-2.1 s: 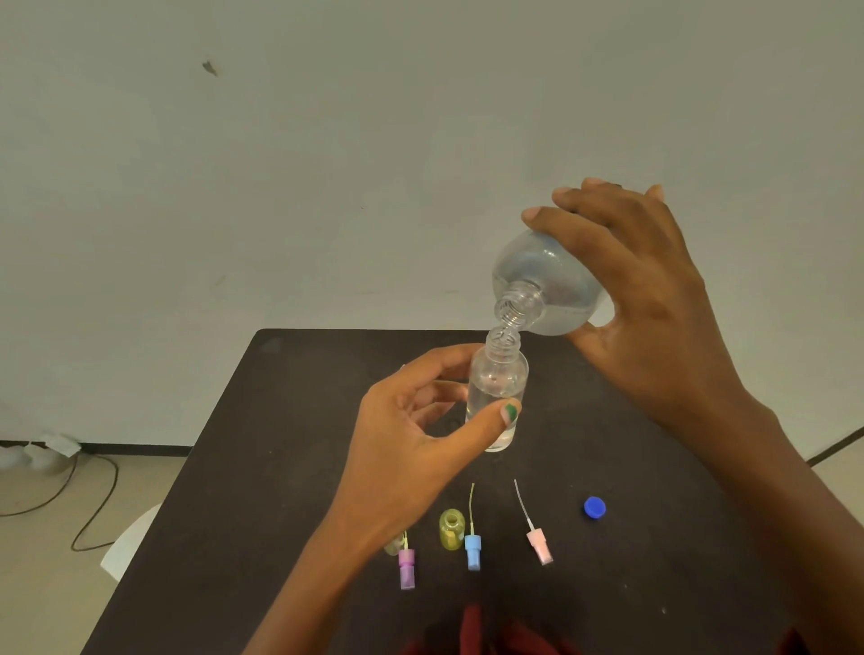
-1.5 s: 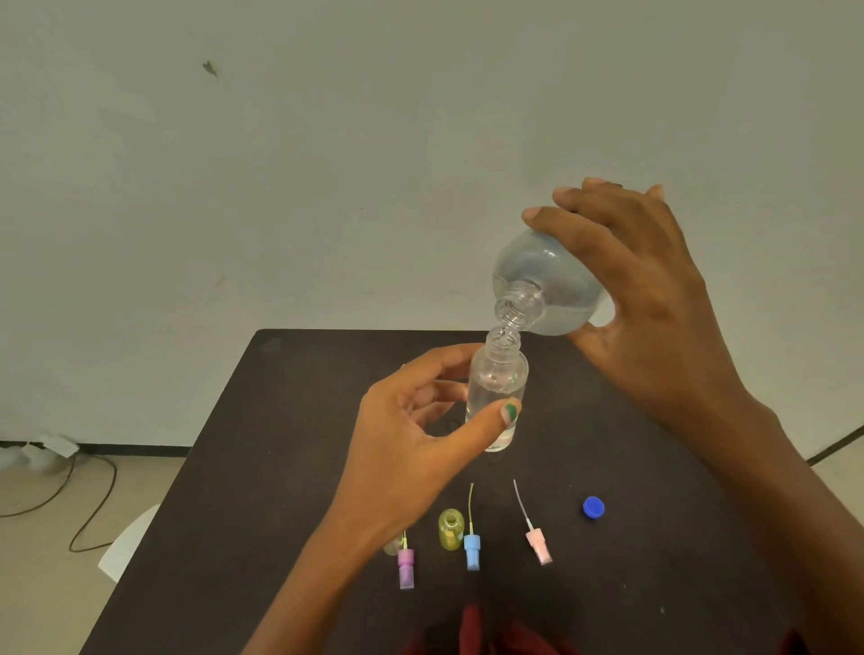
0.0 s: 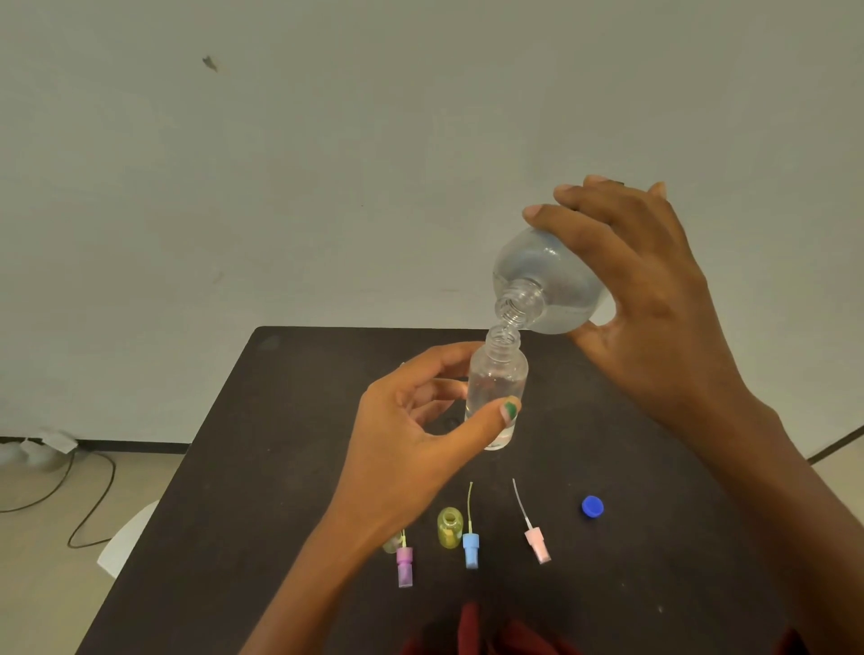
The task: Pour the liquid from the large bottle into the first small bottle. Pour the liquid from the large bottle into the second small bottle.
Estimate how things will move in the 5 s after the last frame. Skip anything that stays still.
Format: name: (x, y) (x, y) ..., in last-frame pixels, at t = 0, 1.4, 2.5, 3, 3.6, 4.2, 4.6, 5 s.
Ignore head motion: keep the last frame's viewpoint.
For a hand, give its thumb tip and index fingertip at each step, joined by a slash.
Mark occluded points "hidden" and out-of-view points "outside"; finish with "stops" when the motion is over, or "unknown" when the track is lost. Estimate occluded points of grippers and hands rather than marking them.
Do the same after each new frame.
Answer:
large clear round bottle: (548, 278) (620, 345) (690, 388) (658, 387) (645, 384) (639, 380) (636, 376) (625, 380)
small clear bottle: (497, 389) (531, 414) (550, 493) stops
small pale tinted bottle: (391, 544) (391, 544) (391, 544) (391, 544) (391, 544) (396, 483) (395, 491) (395, 498)
left hand: (514, 405)/(497, 347) (544, 428)/(531, 387) (557, 508)/(547, 480) (487, 515)/(468, 475) (458, 525)/(439, 483) (409, 488)/(385, 478) (408, 502)/(392, 477) (409, 509)/(387, 485)
right hand: (563, 304)/(532, 224) (569, 377)/(615, 295) (645, 409)/(683, 349) (616, 413)/(649, 346) (598, 407)/(637, 340) (599, 404)/(633, 337) (596, 402)/(631, 335) (585, 405)/(618, 337)

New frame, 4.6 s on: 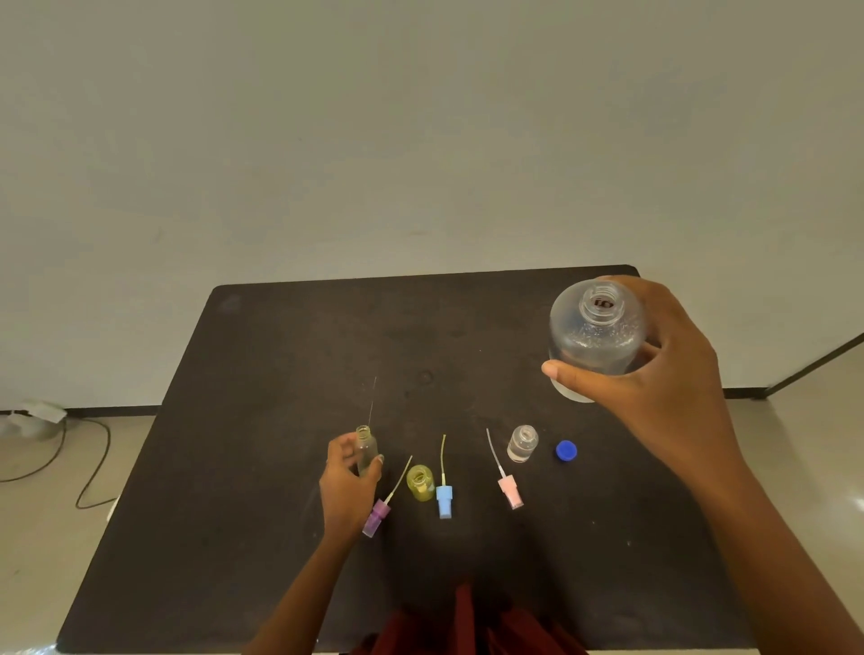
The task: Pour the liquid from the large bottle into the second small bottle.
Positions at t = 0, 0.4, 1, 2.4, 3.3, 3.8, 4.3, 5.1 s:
large clear round bottle: (595, 335) (583, 339) (579, 336) (534, 283) (509, 240) (514, 231) (518, 224) (515, 218)
small yellow bottle: (421, 482) (421, 482) (421, 482) (443, 382) (433, 362) (437, 357) (441, 356) (446, 354)
left hand: (379, 460)/(361, 437) (380, 467)/(356, 446) (385, 481)/(353, 436) (476, 398)/(453, 341) (476, 379)/(455, 294) (487, 381)/(467, 294) (485, 380)/(472, 290) (487, 373)/(471, 288)
right hand: (549, 367)/(592, 285) (537, 372)/(577, 288) (533, 368)/(572, 284) (487, 343)/(523, 230) (477, 297)/(491, 164) (485, 280)/(493, 148) (498, 263)/(495, 138) (502, 257)/(492, 130)

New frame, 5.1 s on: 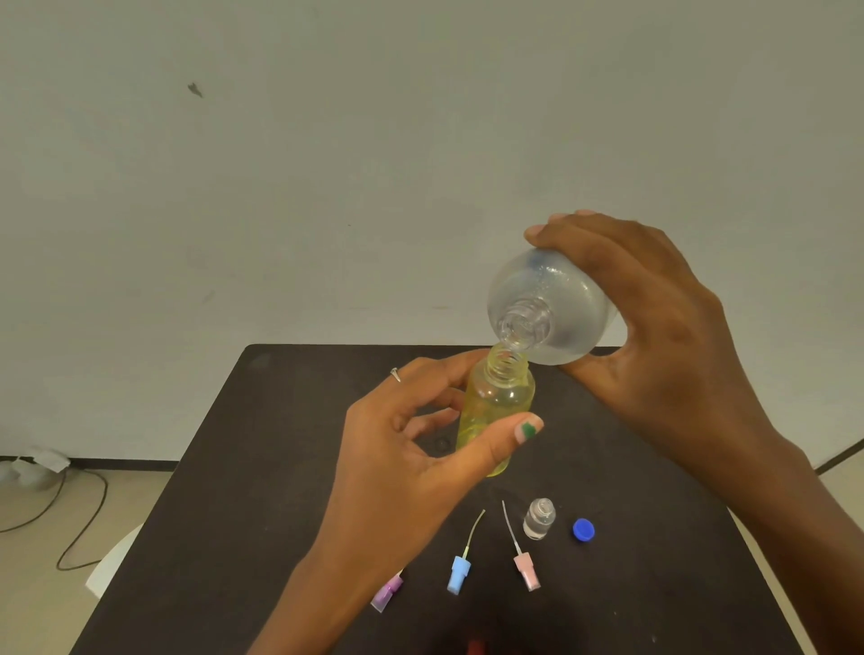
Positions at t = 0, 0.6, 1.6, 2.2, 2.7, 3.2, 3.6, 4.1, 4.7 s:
right hand: (536, 334)/(533, 243) (536, 327)/(534, 238) (544, 328)/(532, 239) (548, 326)/(532, 235) (556, 320)/(531, 236) (554, 314)/(533, 233) stops

